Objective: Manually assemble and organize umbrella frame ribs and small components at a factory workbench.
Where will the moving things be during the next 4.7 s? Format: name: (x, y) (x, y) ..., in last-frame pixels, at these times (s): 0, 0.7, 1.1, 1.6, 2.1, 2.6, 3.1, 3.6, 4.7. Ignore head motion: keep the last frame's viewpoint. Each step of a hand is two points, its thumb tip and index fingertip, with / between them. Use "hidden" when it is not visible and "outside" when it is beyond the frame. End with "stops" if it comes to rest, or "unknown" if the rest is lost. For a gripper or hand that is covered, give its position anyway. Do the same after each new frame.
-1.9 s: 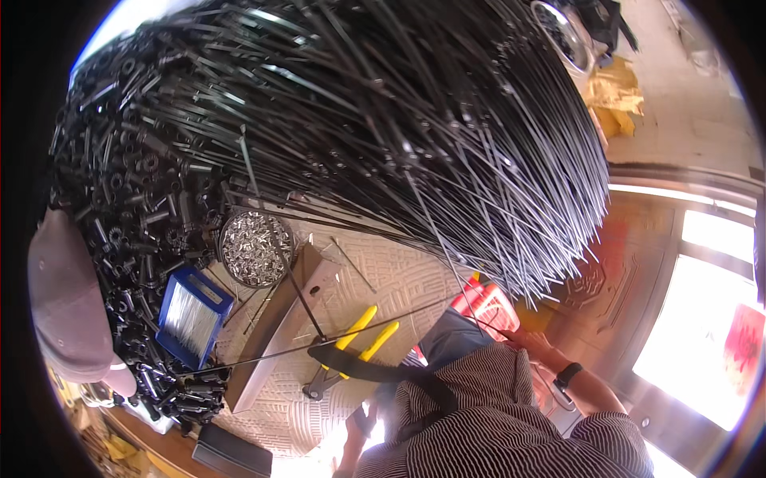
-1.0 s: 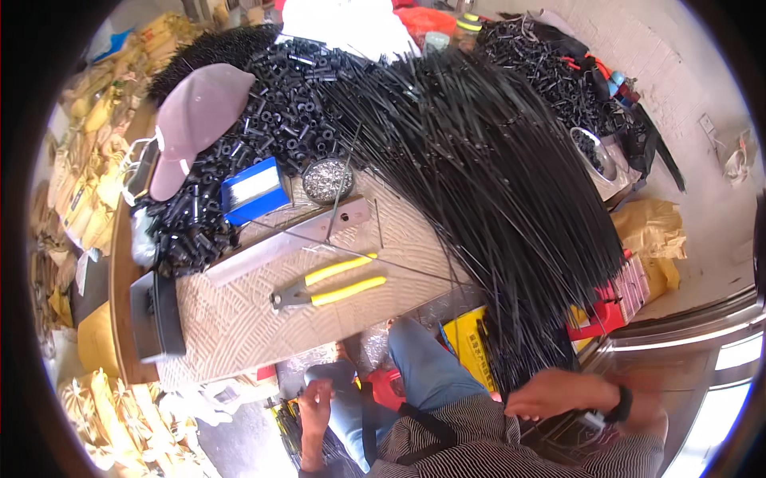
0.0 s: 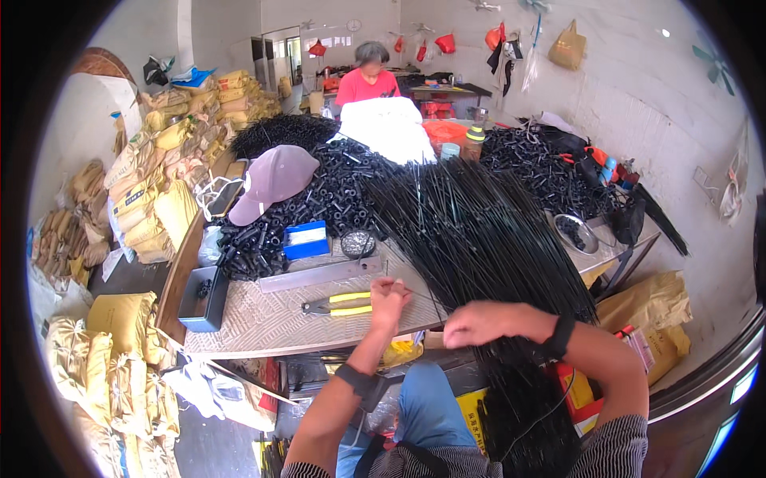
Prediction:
bundle of black umbrella ribs: hidden (418, 275) (421, 283) (388, 269) (329, 259) (311, 237) (260, 227) (183, 214) (197, 224)
left hand: (401, 280)/(391, 278) (420, 264)/(423, 272) (429, 261)/(427, 264) (390, 241)/(398, 252) (328, 232)/(342, 250) (324, 211)/(326, 234) (260, 213)/(271, 237) (192, 201)/(205, 218) (196, 221)/(208, 235)
right hand: (452, 344)/(452, 341) (434, 279)/(446, 274) (449, 290)/(437, 284) (442, 300)/(426, 286) (434, 294)/(426, 281) (430, 276)/(416, 252) (430, 232)/(432, 205) (404, 268)/(409, 252) (419, 276)/(410, 261)

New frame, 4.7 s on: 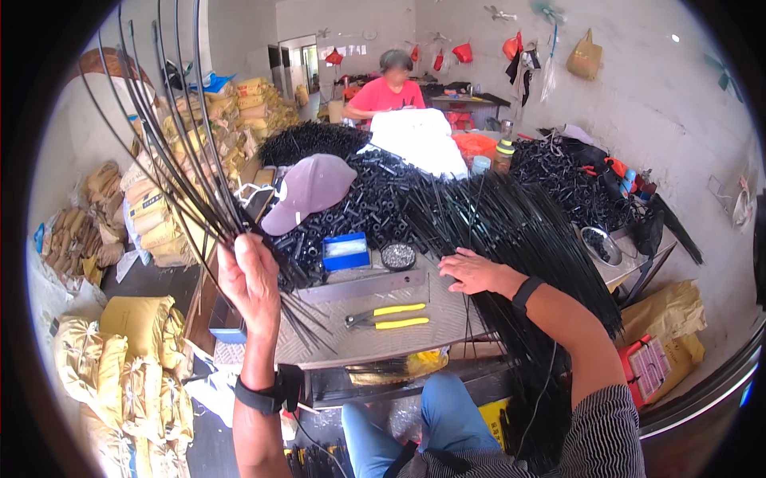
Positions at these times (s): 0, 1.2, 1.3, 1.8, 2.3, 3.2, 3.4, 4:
bundle of black umbrella ribs: (239, 239) (256, 218) (274, 227) (258, 253) (252, 269) (324, 301) (306, 325) (298, 335)
left hand: (238, 236)/(252, 251) (256, 211)/(271, 223) (280, 221)/(290, 232) (253, 238)/(265, 244) (241, 254)/(253, 261) (319, 278)/(328, 297) (314, 318)/(319, 317) (297, 334)/(317, 320)
right hand: (452, 290)/(443, 275) (379, 281)/(371, 251) (350, 294)/(350, 261) (511, 365)/(491, 338) (478, 413)/(476, 398) (353, 381)/(347, 348) (361, 384)/(350, 378) (332, 397)/(329, 379)

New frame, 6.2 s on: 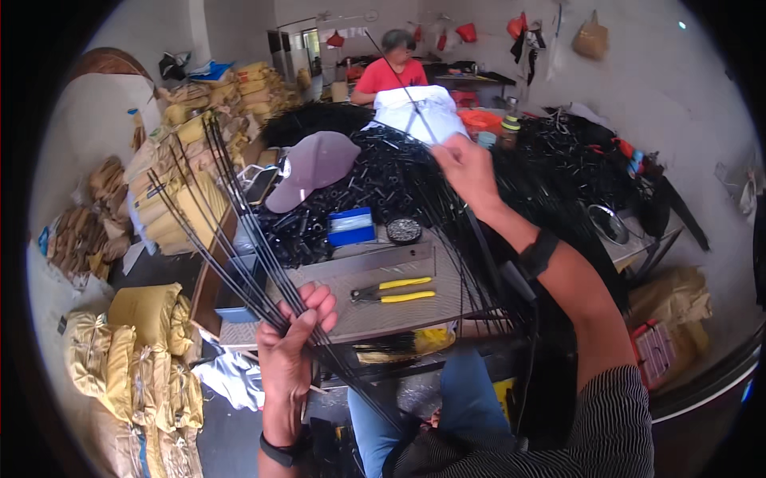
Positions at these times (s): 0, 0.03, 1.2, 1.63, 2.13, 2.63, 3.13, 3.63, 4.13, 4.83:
bundle of black umbrella ribs: (291, 320) (298, 321) (356, 301) (343, 321) (347, 305) (391, 251) (331, 286) (330, 288) (357, 311) (357, 301)
single black umbrella rib: (440, 149) (461, 152) hidden hidden hidden hidden hidden hidden hidden hidden
left hand: (314, 309)/(312, 286) (316, 310)/(313, 286) (371, 283)/(371, 262) (347, 321)/(308, 276) (354, 321)/(374, 295) (381, 298)/(387, 284) (319, 254)/(351, 260) (325, 273)/(342, 287) (371, 330)/(375, 331) (378, 345)/(375, 310)
right hand: (436, 157)/(446, 166) (459, 161)/(469, 167) (386, 349)/(377, 352) (383, 363)/(372, 371) (392, 351)/(374, 360) (411, 320)/(398, 330) (361, 344)/(353, 350) (444, 357)/(462, 345) (476, 328)/(486, 326) (402, 304)/(402, 284)

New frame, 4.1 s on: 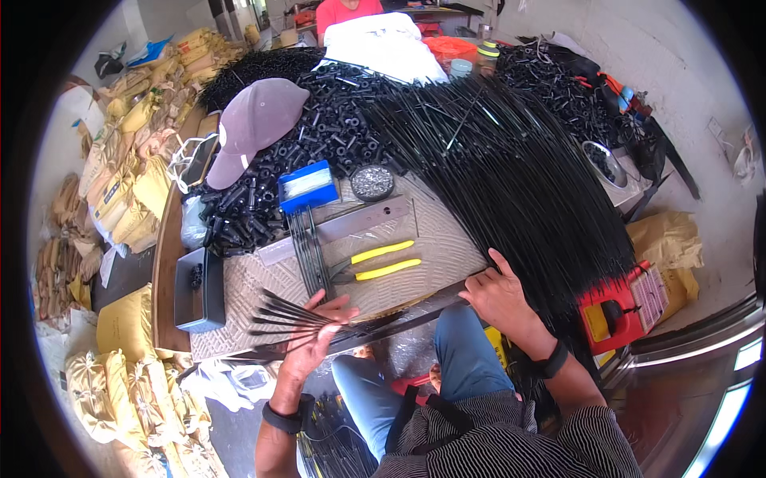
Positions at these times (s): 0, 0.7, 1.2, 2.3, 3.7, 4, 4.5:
bundle of black umbrella ribs: (321, 305) (321, 285) (325, 291) (316, 291) (310, 296) (316, 292) (306, 286)
yellow-handled pliers: (365, 265) (373, 262) (406, 256) stops
left hand: (343, 327)/(348, 323) (355, 334)/(343, 293) (346, 342)/(342, 288) (342, 327)/(325, 280) (338, 331)/(317, 284) (344, 330)/(321, 280) (340, 337)/(318, 290)
right hand: (465, 294)/(477, 291) (374, 280)/(371, 256) (296, 197)/(298, 186) (489, 436)/(492, 443) (526, 349)/(522, 358) (509, 399)/(514, 409) (509, 418)/(506, 412)

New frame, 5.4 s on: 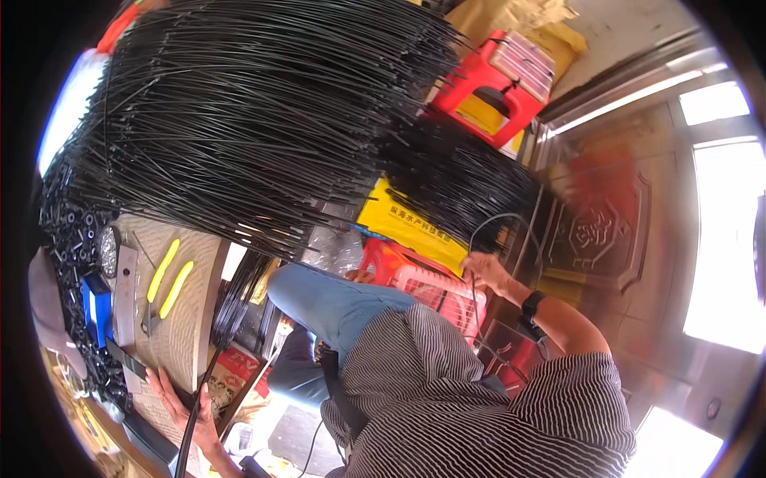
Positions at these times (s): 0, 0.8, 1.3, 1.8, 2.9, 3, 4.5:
bundle of black umbrella ribs: (162, 382) (165, 378) (158, 368) (162, 367) (172, 370) (169, 370) (176, 375)
thin metal wire: hidden hidden hidden (91, 310) (123, 325) stops
left hand: (201, 386)/(157, 372) (212, 383)/(157, 366) (209, 376)/(160, 359) (222, 389)/(168, 365) (227, 391)/(174, 371) (227, 392)/(174, 370) (231, 394)/(181, 374)
right hand: (463, 260)/(460, 269) (216, 410)/(214, 408) (84, 298)/(85, 297) (92, 297)/(94, 303) (122, 310)/(124, 314) (122, 313)/(123, 316) (121, 305)/(120, 315)

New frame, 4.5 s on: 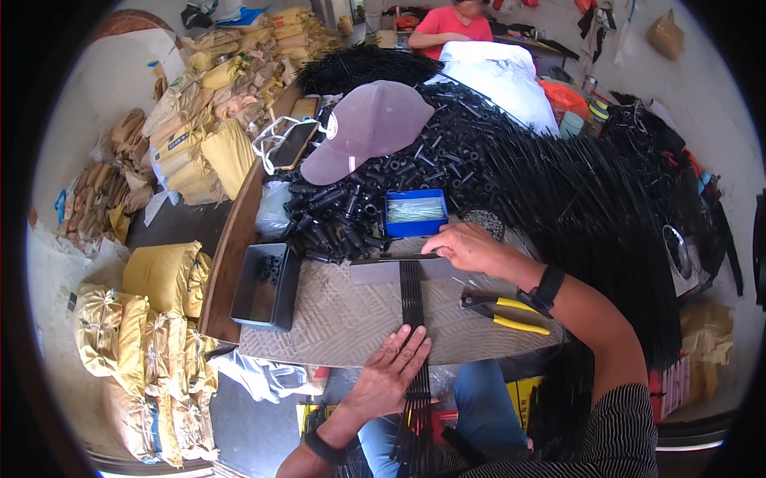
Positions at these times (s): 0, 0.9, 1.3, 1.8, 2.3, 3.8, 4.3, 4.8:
bundle of black umbrella ribs: (413, 332) (410, 330) (411, 330) (412, 330) (413, 330) (406, 308) (424, 375) (422, 368)
thin metal wire: (419, 257) (413, 257) (410, 257) (409, 257) (408, 257) (389, 234) (398, 263) (399, 260)
right hand: (441, 250)/(428, 248) (441, 254)/(425, 252) (434, 251)/(426, 254) (431, 251)/(427, 254) (434, 251)/(431, 244) (457, 198)/(449, 177) (484, 375)/(468, 385) (482, 374)/(466, 377)

